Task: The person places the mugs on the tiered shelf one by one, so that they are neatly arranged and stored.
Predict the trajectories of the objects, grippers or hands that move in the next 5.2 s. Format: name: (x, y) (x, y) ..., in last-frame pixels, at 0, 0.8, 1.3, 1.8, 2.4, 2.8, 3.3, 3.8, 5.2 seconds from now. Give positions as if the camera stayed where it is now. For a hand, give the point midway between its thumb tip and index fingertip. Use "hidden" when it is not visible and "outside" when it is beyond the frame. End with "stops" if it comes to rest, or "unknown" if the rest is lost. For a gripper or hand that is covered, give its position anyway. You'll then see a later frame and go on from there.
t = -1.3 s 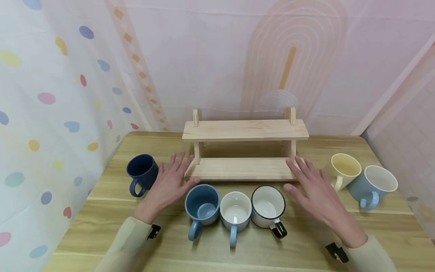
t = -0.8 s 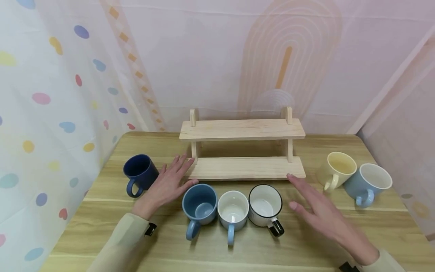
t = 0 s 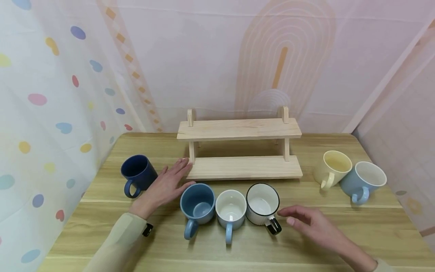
white mug with black rim and handle: (262, 205) (262, 205) (262, 204) (264, 200) (271, 181) (275, 170) (279, 150) (283, 133) (278, 112)
right hand: (272, 214) (262, 222) (262, 225) (266, 219) (270, 201) (273, 189) (276, 169) (277, 154) (268, 124)

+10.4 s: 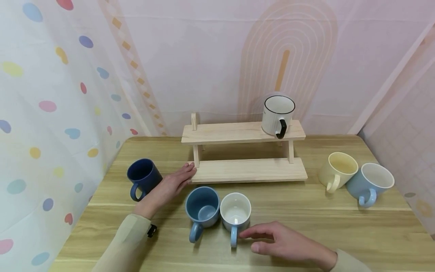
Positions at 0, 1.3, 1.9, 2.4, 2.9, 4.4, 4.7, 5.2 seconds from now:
small light blue mug with white interior: (236, 214) (242, 209) (242, 205) (243, 197) (245, 180) (248, 135) (248, 129) (249, 121)
right hand: (235, 238) (240, 232) (245, 218) (247, 211) (247, 197) (241, 154) (240, 146) (239, 137)

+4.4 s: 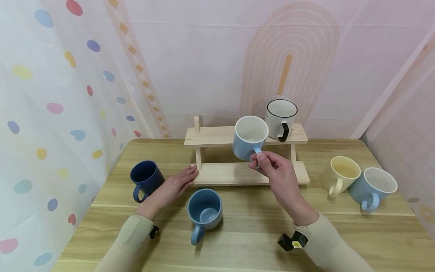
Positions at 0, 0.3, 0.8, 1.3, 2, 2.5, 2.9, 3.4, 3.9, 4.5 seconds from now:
small light blue mug with white interior: (250, 138) (250, 132) (251, 124) (252, 119) stops
right hand: (244, 156) (242, 149) (241, 139) (240, 132) (239, 128) (237, 128) (238, 129) (245, 141) (235, 170) (223, 203)

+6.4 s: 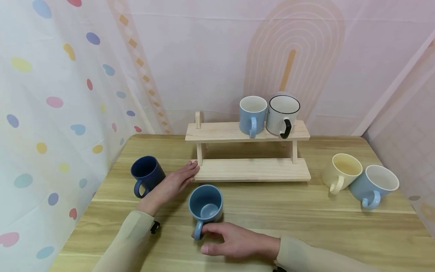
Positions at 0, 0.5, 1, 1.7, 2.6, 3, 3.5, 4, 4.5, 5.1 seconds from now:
teal blue mug: (206, 206) (210, 201) (211, 197) (217, 179) (225, 146) (222, 135) (220, 124) (221, 117) stops
right hand: (190, 240) (205, 226) (210, 215) (215, 202) (214, 169) (209, 157) (205, 143) (204, 133) (203, 128) (203, 128)

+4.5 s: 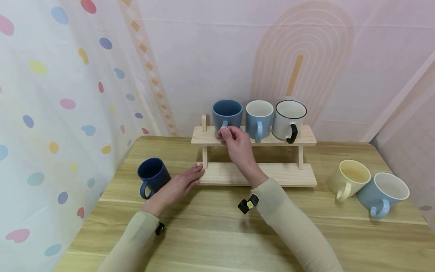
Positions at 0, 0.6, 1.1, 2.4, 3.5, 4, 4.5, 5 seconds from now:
right hand: (210, 131) (209, 131) (214, 134) (286, 156) (340, 186) (340, 189) (333, 186) (329, 184)

